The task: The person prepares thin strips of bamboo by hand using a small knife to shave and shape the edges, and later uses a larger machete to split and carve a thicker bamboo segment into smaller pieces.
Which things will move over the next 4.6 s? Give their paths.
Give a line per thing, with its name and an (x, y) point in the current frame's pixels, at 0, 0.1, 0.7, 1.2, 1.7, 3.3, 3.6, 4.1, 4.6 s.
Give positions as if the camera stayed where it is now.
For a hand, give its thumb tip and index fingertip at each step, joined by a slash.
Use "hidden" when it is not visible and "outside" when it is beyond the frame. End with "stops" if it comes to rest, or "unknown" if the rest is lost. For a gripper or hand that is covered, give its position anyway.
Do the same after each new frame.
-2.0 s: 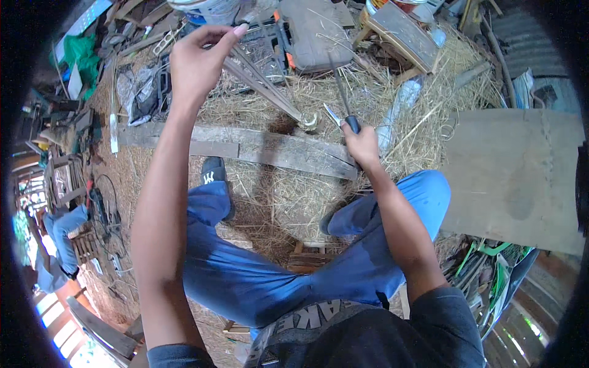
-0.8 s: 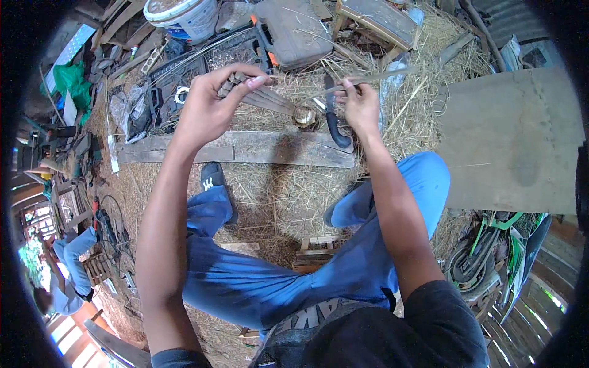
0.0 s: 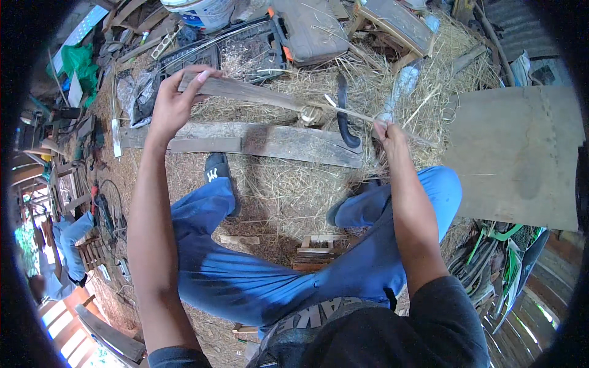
machete with black handle: (342, 112) (342, 112) (342, 112) (342, 112) (338, 103) (285, 116) (251, 119) (224, 133) (219, 130)
thick split bamboo segment: (262, 97) (253, 100) (260, 89) (295, 120) (270, 118) (217, 114) (213, 115) (189, 134) (186, 135)
thin bamboo strip: (370, 120) (364, 121) (363, 89) hidden hidden (212, 142) (212, 146) (191, 169) (190, 162)
left hand: (202, 73)/(211, 72) (188, 79)/(196, 77) (218, 49)/(216, 34) (321, 131)/(330, 92) (234, 129)/(234, 120) (189, 175)/(191, 176) (192, 181)/(193, 182) (180, 208)/(180, 208) (187, 170)/(187, 168)
right hand: (387, 118)/(382, 118) (383, 120)/(380, 121) (345, 88)/(343, 84) (303, 108)/(303, 102) (335, 116)/(341, 111) (298, 141)/(303, 145) (266, 146)/(268, 155) (243, 152)/(248, 153) (239, 152)/(247, 153)

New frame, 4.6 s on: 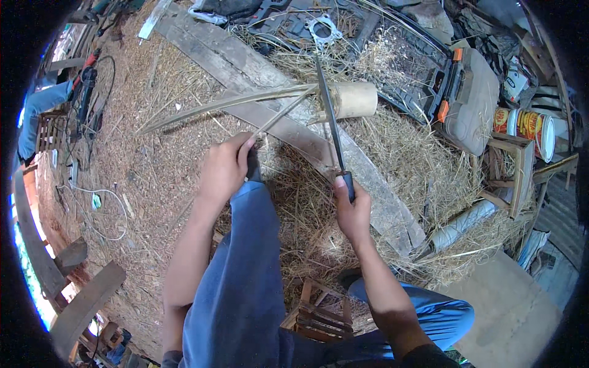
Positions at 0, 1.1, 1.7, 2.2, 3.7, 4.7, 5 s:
machete with black handle: (332, 129) (403, 106) (415, 107) (380, 112) (325, 140) (384, 124) (334, 140)
thick split bamboo segment: (281, 93) (284, 103) (287, 102) (283, 104) (284, 106) (277, 107) (276, 98)
thin bamboo strip: (258, 134) (270, 141) (269, 142) (273, 143) (276, 133) stops
left hand: (247, 144)/(247, 138) (259, 150)/(261, 144) (262, 151)/(263, 145) (266, 149)/(267, 146) (269, 141)/(267, 146) (266, 143)/(265, 141) (267, 140)/(265, 136)
right hand: (336, 179)/(337, 181) (379, 157)/(358, 165) (385, 150)/(356, 164) (377, 146)/(350, 169) (334, 176)/(339, 172) (345, 183)/(339, 183) (340, 159)/(326, 182)

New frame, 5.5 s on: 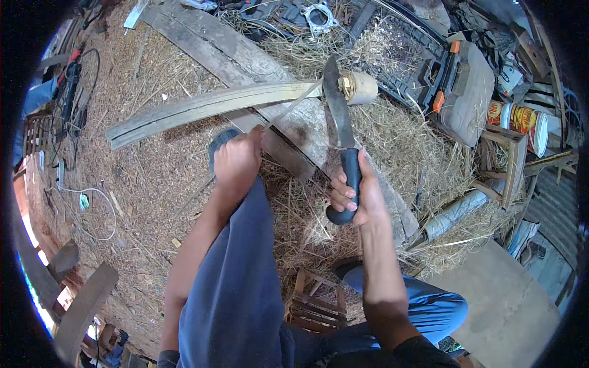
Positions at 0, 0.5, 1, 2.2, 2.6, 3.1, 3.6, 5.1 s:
machete with black handle: (343, 133) (352, 137) (337, 131) (352, 110) (337, 118) (388, 116) (431, 134) (466, 213)
thick split bamboo segment: (260, 94) (266, 106) (282, 91) (272, 83) (280, 66) (291, 67) (316, 76) (316, 76)
thin bamboo strip: (267, 126) (272, 119) (188, 40) (220, 117) (251, 122) (265, 107) (331, 130) (473, 201)
left hand: (256, 136)/(257, 126) (246, 137)/(250, 125) (248, 61)/(262, 51) (253, 105)/(255, 98) (258, 116)/(259, 109) (262, 102)/(255, 105) (312, 128)/(311, 122) unknown
right hand: (366, 145)/(347, 177) (374, 150)/(357, 181) (348, 155)/(336, 178) (345, 172)/(334, 174) (337, 133)/(328, 153) (371, 150)/(359, 167) (413, 138)/(405, 143) (460, 202)/(458, 199)

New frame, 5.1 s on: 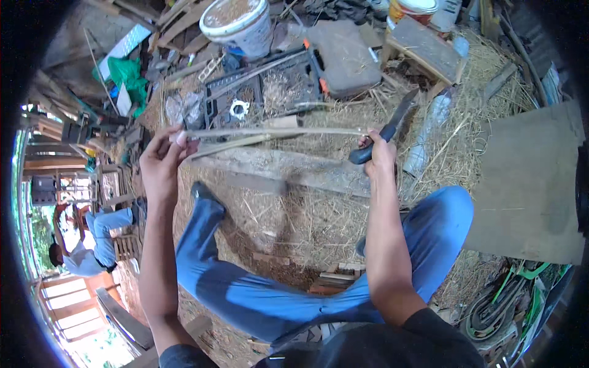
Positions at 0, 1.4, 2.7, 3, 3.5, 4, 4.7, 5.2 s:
machete with black handle: (391, 127) (274, 183) (313, 182) (320, 183) (294, 179) (317, 183) (295, 176) (283, 178)
thin bamboo strip: (274, 132) (252, 173) stops
left hand: (182, 135)/(182, 126) (222, 173)/(222, 169) (219, 167)/(218, 163) (217, 163)/(218, 163) (212, 161)/(214, 165) (213, 161)/(213, 164) (211, 170)/(216, 164) (211, 170)/(216, 166)
right hand: (369, 126)/(369, 126) (290, 209)/(297, 206) (315, 201)/(323, 203) (321, 203)/(329, 204) (313, 205)/(321, 207) (321, 205)/(331, 209) (305, 202)/(315, 205) (301, 206)/(312, 208)

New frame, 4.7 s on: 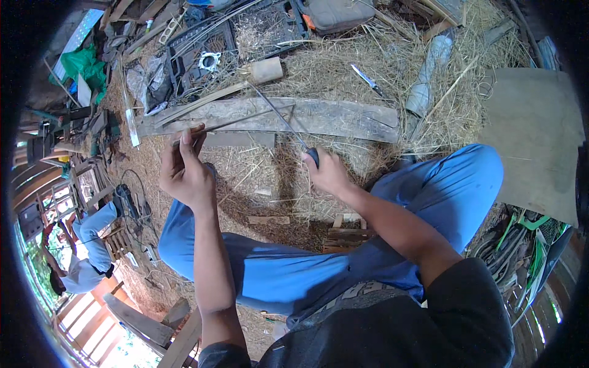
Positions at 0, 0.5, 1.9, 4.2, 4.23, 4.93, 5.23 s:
machete with black handle: (286, 123) (272, 128) (303, 131) (237, 129) (240, 126) (245, 129) (249, 128)
left hand: (182, 132)/(188, 124) (183, 132)/(188, 126) (185, 134)/(192, 123) (205, 130)/(205, 129) (206, 130)/(206, 129) (205, 132)/(205, 132) (202, 134)/(201, 132)
right hand: (302, 152)/(313, 153) (298, 157)/(310, 158) (308, 150)/(316, 153) (276, 166)/(289, 164) (277, 165)/(290, 164) (282, 165)/(293, 166) (285, 166)/(297, 165)

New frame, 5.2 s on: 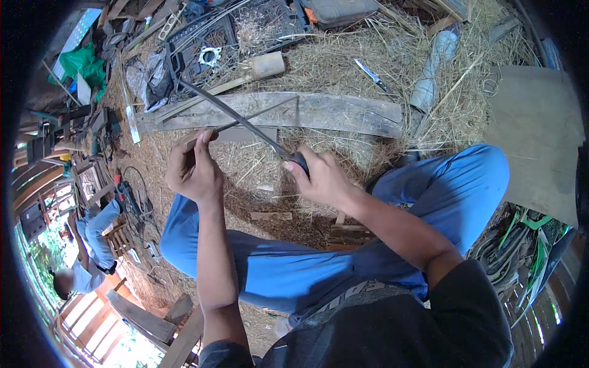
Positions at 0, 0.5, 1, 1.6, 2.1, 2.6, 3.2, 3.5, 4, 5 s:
machete with black handle: (248, 126) (232, 144) (259, 121) (270, 119) (273, 127) (278, 121) (293, 118) (291, 117) (309, 122) (276, 118)
thin bamboo strip: (243, 120) (238, 123) (238, 121) (235, 121) (234, 116) (227, 114) (229, 110) (226, 111) (221, 111) (231, 111)
left hand: (201, 134)/(200, 132) (198, 137)/(197, 136) (198, 133)/(198, 132) (192, 131)/(196, 128) (194, 125)/(194, 125) (186, 120)/(189, 119) (185, 115)/(188, 115) (186, 113)/(188, 113) (187, 112)/(190, 115) (179, 118)/(187, 111)
right hand: (285, 165)/(298, 163) (281, 176)/(296, 171) (289, 158)/(302, 160) (295, 155)/(307, 153) (297, 153)/(309, 151) (302, 145)/(315, 150) (310, 144)/(321, 148) (315, 140)/(326, 145) (320, 136)/(330, 144) (293, 145)/(305, 148)

